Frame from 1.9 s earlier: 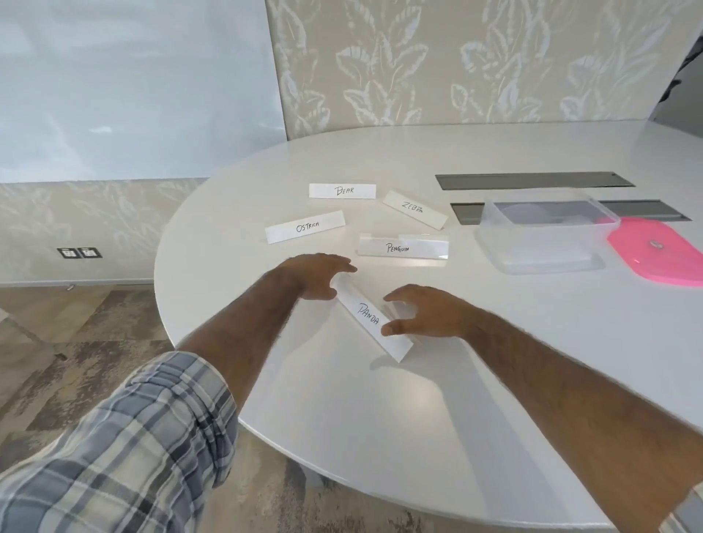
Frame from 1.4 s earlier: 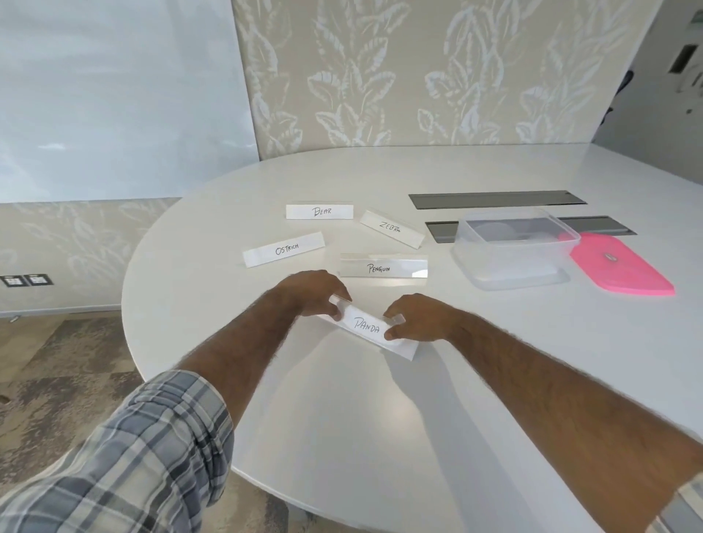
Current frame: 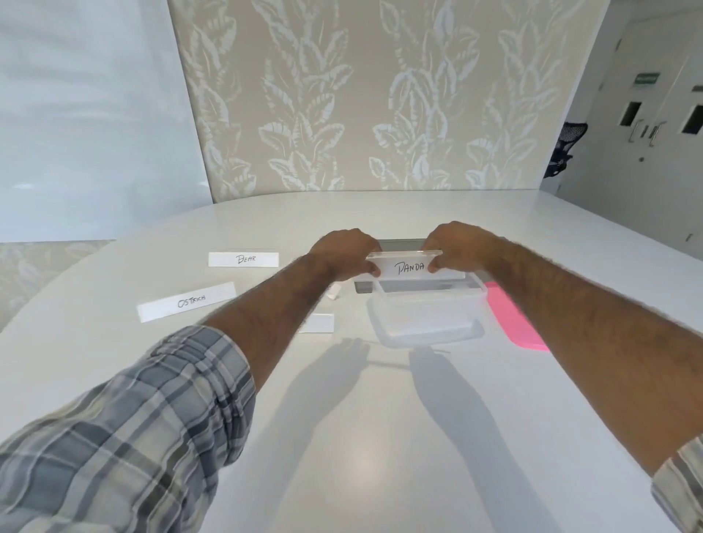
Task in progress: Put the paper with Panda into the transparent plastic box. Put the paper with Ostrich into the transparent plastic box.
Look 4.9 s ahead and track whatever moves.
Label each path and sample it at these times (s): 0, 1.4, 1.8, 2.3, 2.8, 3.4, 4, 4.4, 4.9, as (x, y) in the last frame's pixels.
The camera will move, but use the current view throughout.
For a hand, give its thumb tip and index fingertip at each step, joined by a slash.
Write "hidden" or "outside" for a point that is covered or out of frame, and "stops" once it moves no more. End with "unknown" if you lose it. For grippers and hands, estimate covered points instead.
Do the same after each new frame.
paper label reading Panda: (409, 267) (421, 290) (420, 296) stops
left hand: (377, 272)/(378, 252) (395, 290)/(393, 282) (396, 296)/(392, 286) (397, 287)/(398, 282) (356, 253)/(356, 245) (157, 270)/(158, 252) (141, 290)/(140, 270) (157, 303)/(155, 282) (164, 316)/(162, 302)
right hand: (429, 269)/(426, 251) (441, 288)/(433, 277) (439, 295)/(433, 284) (441, 282)/(434, 280) (411, 245)/(419, 251) (274, 246)/(277, 233) (225, 271)/(219, 255) (220, 292)/(217, 277) (215, 301)/(211, 290)

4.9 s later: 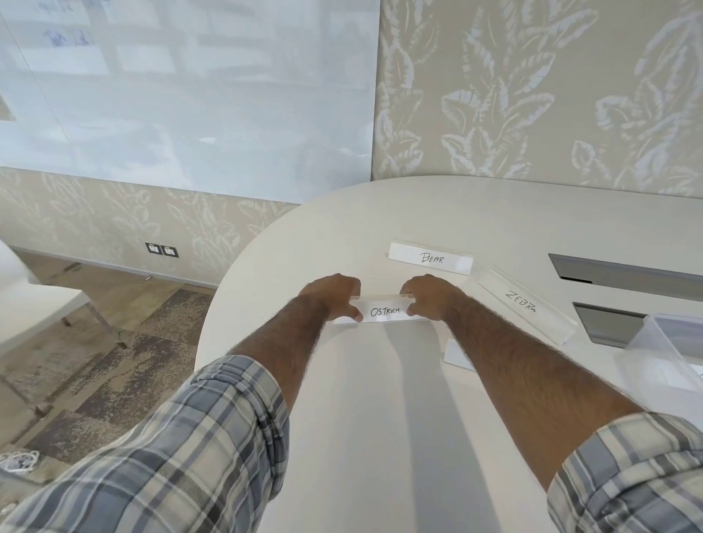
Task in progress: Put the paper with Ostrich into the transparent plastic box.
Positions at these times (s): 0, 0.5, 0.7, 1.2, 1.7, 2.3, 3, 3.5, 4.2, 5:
paper label reading Ostrich: (381, 311) (389, 306) (405, 293) (531, 290) outside outside outside outside outside outside
left hand: (359, 319)/(355, 299) (362, 308)/(363, 286) (375, 297)/(377, 274) (496, 298)/(493, 270) (684, 335)/(668, 296) outside outside outside outside/(686, 388) outside
right hand: (411, 311)/(403, 295) (421, 304)/(413, 287) (438, 292)/(431, 276) (584, 293)/(570, 274) outside outside outside outside outside outside

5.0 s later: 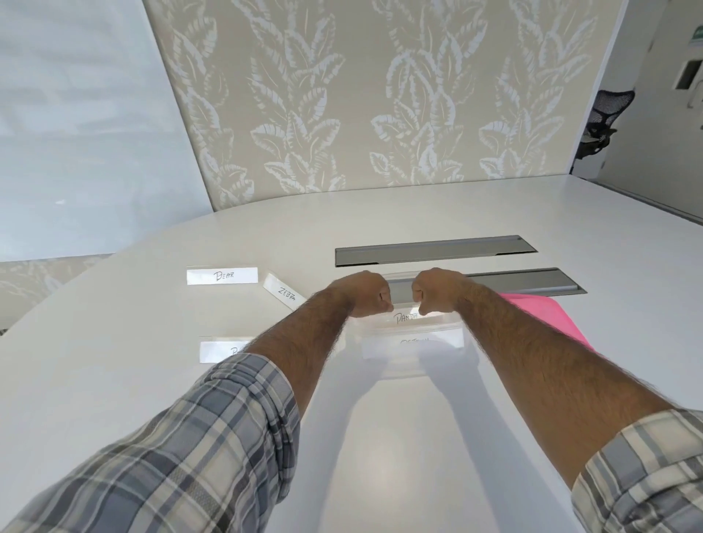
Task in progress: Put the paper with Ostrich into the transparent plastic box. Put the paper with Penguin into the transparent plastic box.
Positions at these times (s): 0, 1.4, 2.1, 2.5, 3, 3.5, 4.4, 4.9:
paper label reading Penguin: (228, 351) (228, 351) (223, 362) (223, 364) (243, 338) (317, 301) (407, 294) (412, 302)
left hand: (387, 304)/(382, 306) (213, 350)/(217, 325) (217, 359)/(224, 339) (213, 359)/(220, 342) (229, 336)/(234, 322) (296, 300)/(299, 283) (374, 294)/(375, 276) (374, 300)/(375, 296)
right hand: (425, 310)/(420, 302) (263, 347)/(273, 319) (271, 360)/(276, 342) (272, 360)/(276, 339) (293, 331)/(295, 309) (361, 296)/(359, 275) (437, 292)/(431, 273) (439, 299)/(432, 284)

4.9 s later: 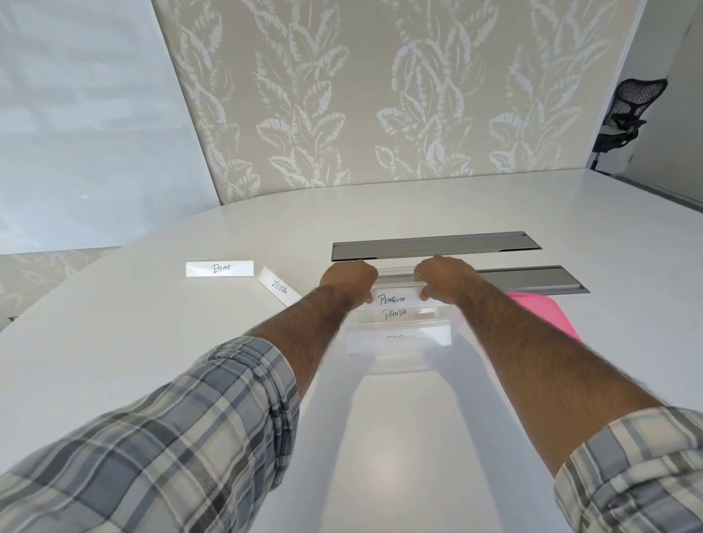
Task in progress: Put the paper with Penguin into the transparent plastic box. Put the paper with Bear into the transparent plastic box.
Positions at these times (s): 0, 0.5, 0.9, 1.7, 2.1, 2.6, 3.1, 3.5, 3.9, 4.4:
paper label reading Penguin: (395, 298) (392, 309) stops
left hand: (359, 295)/(361, 291) (353, 300)/(356, 298) (354, 300)/(357, 299) (321, 280)/(324, 284) (220, 266)/(224, 247) (124, 259)/(125, 231) (121, 251)/(122, 223) (143, 248)/(145, 224) (168, 255)/(171, 232) (189, 261)/(193, 241)
right hand: (426, 296)/(420, 279) (422, 305)/(416, 291) (422, 309)/(418, 297) (397, 280)/(405, 274) (319, 273)/(333, 252) (209, 260)/(235, 223) (188, 251)/(216, 223) (198, 246)/(217, 221) (207, 249)/(224, 226) (213, 261)/(231, 244)

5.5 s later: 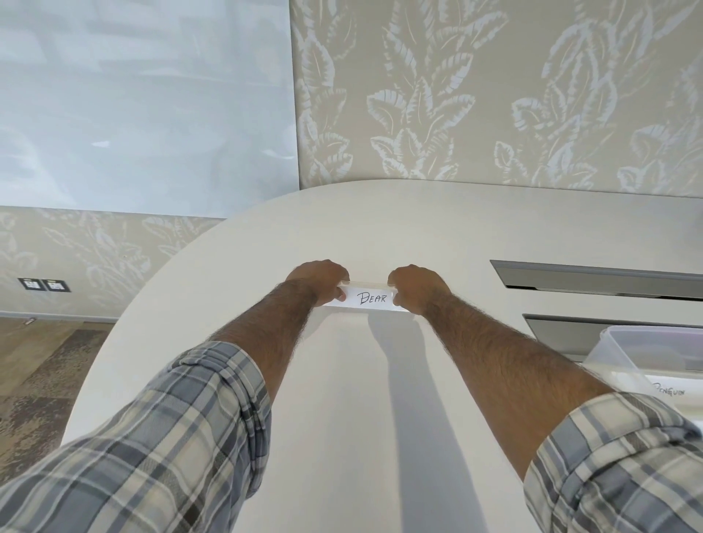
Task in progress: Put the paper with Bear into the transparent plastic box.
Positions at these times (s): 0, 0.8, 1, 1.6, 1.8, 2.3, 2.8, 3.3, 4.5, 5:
paper label reading Bear: (369, 298) (483, 289) (576, 306) outside outside outside outside outside outside outside
left hand: (340, 293)/(344, 279) (445, 287)/(444, 265) (531, 306)/(523, 276) outside outside outside outside/(694, 389) (689, 406)/(679, 396) outside/(694, 394) (574, 346)/(558, 303)
right hand: (408, 295)/(400, 287) (537, 289)/(520, 268) (626, 307)/(603, 276) outside outside outside outside outside outside (691, 370)/(682, 329)

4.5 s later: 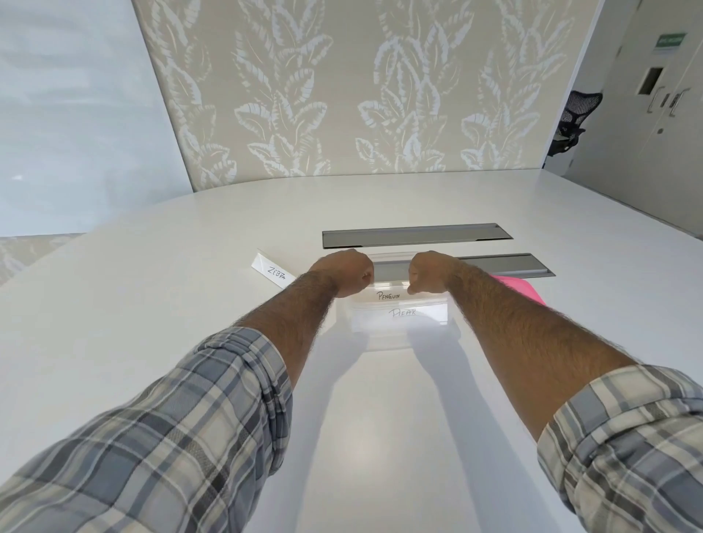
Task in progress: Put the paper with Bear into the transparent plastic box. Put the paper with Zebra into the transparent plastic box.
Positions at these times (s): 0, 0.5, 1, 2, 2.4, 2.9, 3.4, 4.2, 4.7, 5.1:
paper label reading Zebra: (275, 271) (275, 271) (275, 271) (278, 276) (271, 282) (265, 288) (251, 269) (321, 249) (389, 251) (402, 260)
left hand: (361, 275)/(363, 285) (272, 263)/(275, 239) (234, 256)/(240, 229) (250, 265)/(266, 249) (247, 279)/(257, 263) (237, 284)/(251, 271) (223, 267)/(237, 255) (289, 253)/(296, 237) (361, 251)/(364, 238) (374, 261)/(377, 247)
right hand: (412, 291)/(419, 287) (339, 266)/(352, 245) (293, 265)/(310, 249) (294, 286)/(307, 281) (295, 288)/(302, 274) (283, 294)/(290, 279) (276, 278)/(282, 267) (356, 253)/(352, 228) (425, 257)/(418, 232) (434, 267)/(425, 245)

